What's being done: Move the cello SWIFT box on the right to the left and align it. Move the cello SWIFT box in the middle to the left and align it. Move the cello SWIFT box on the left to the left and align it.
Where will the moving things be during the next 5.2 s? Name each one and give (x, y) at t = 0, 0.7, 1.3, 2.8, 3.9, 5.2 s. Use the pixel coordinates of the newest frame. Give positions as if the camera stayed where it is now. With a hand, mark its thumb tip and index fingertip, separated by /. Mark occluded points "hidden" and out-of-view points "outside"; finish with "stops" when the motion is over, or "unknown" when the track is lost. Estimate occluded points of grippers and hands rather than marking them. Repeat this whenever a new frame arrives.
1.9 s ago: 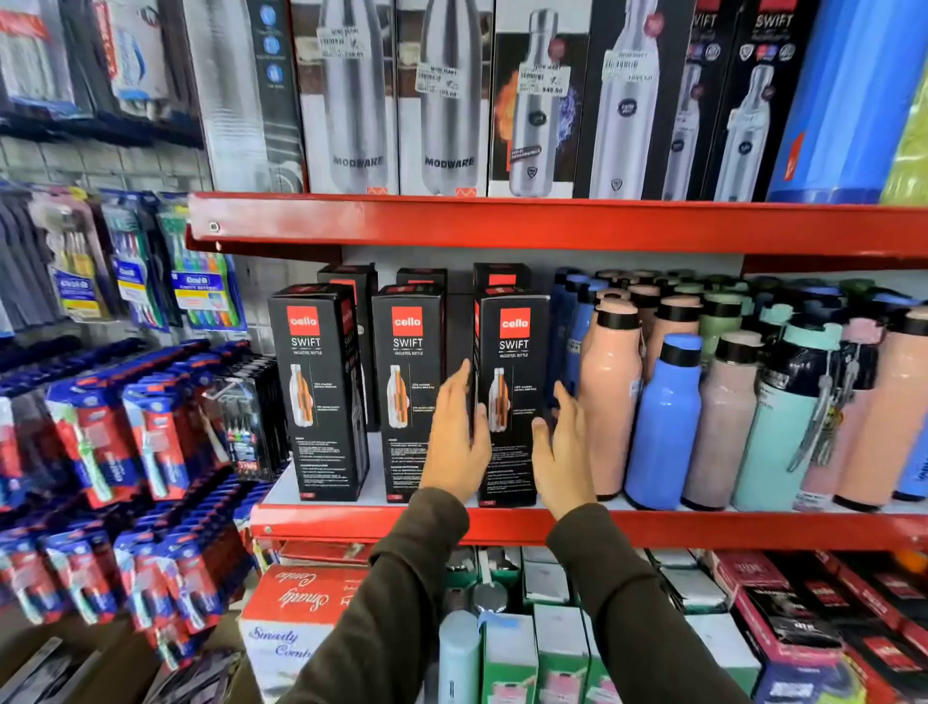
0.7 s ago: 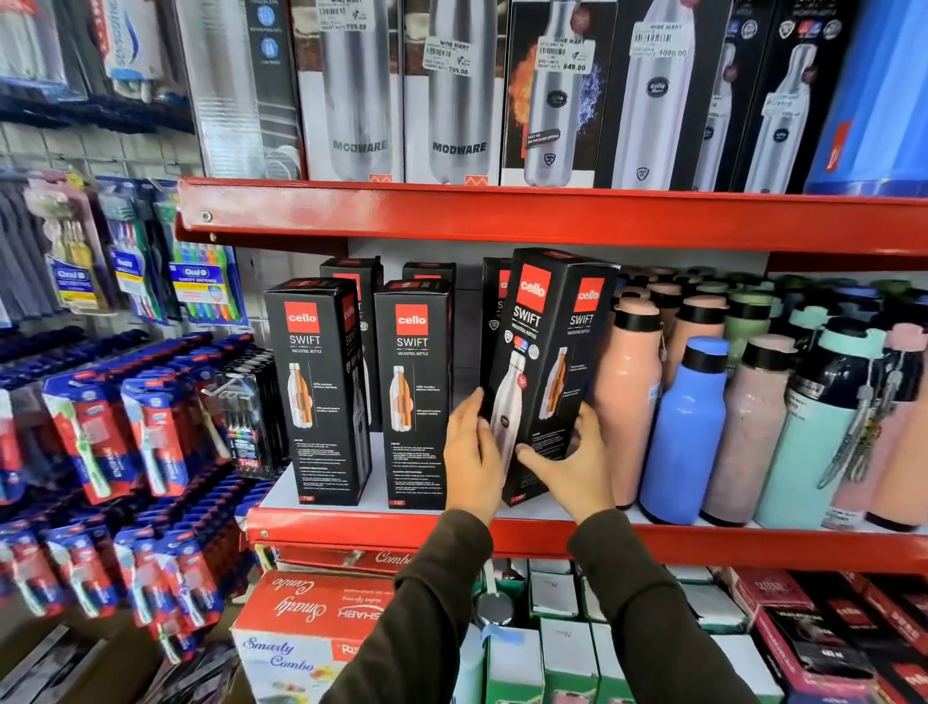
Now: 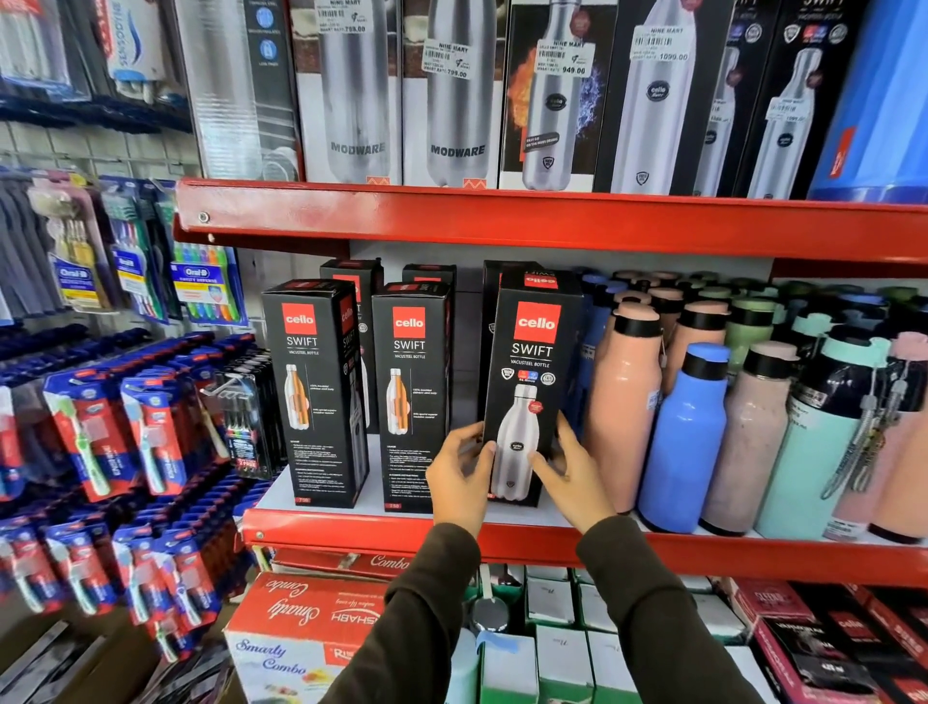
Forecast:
black cello SWIFT bottle box: (413, 396) (413, 396) (413, 396) (411, 377) (417, 395) (416, 395)
left hand: (492, 447)/(482, 427) (486, 452)/(476, 435) (432, 441)/(432, 418) (363, 431)/(359, 400) (387, 458)/(381, 421) (275, 432)/(284, 418)
right hand: (531, 457)/(550, 406) (535, 470)/(542, 416) (505, 462)/(509, 441) (396, 467)/(450, 408) (431, 465)/(449, 419) (298, 472)/(345, 421)

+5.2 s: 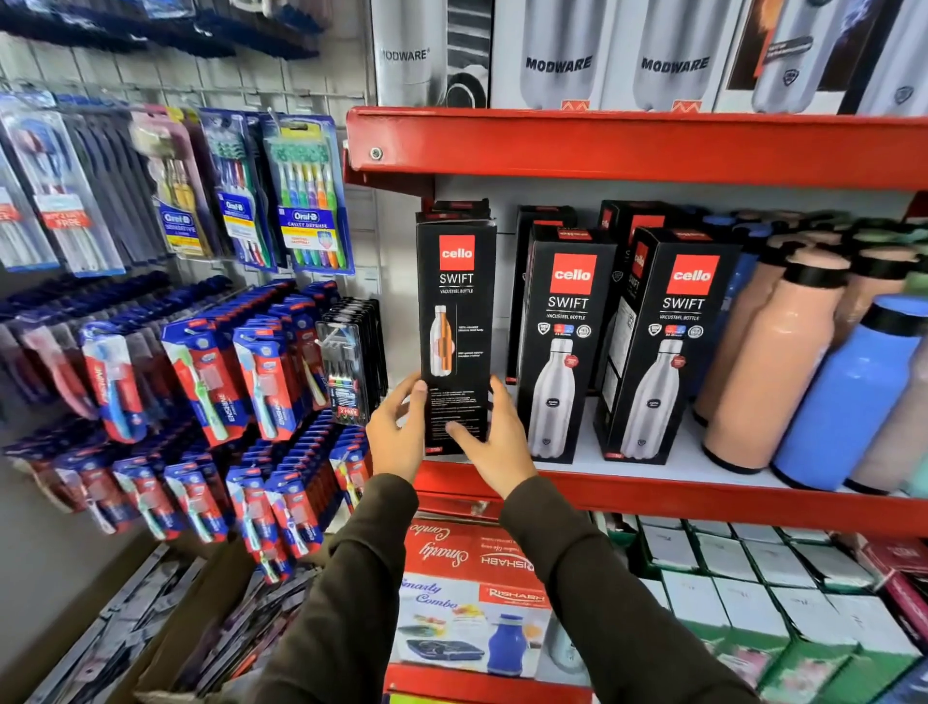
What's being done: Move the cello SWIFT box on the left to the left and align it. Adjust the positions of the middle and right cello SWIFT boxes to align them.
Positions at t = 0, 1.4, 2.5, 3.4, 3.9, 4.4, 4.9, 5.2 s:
black cello SWIFT bottle box: (457, 337) (443, 341) (444, 348) stops
left hand: (421, 386)/(424, 371) (421, 395)/(419, 357) (418, 409)/(408, 374) (522, 396)/(512, 374) (523, 413)/(507, 387) (528, 413)/(511, 385) (521, 425)/(507, 396) (629, 418)/(624, 377)
right hand: (448, 425)/(483, 374) (464, 409)/(483, 357) (475, 420)/(479, 394) (575, 413)/(585, 390) (580, 430)/(581, 400) (585, 431)/(586, 400) (618, 427)/(617, 399) (681, 409)/(703, 378)

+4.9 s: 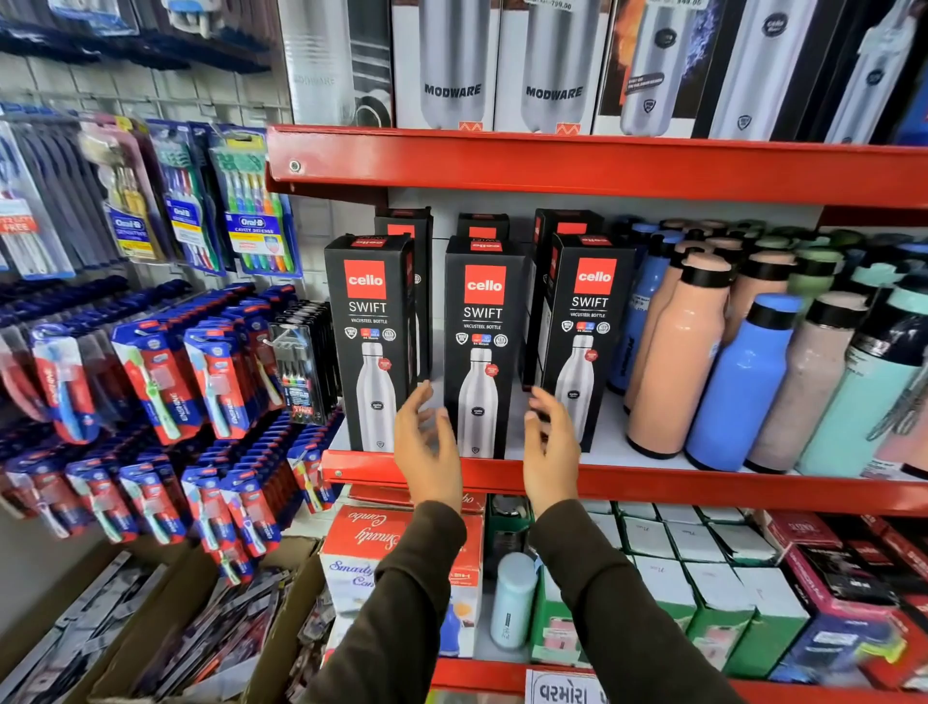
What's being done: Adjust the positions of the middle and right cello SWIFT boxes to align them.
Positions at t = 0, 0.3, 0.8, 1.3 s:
left hand: (441, 413)/(429, 387) (538, 405)/(535, 368) (568, 404)/(545, 370) (554, 402)/(542, 370)
right hand: (532, 415)/(534, 389) (593, 398)/(614, 370) (601, 409)/(607, 390) (596, 416)/(602, 398)

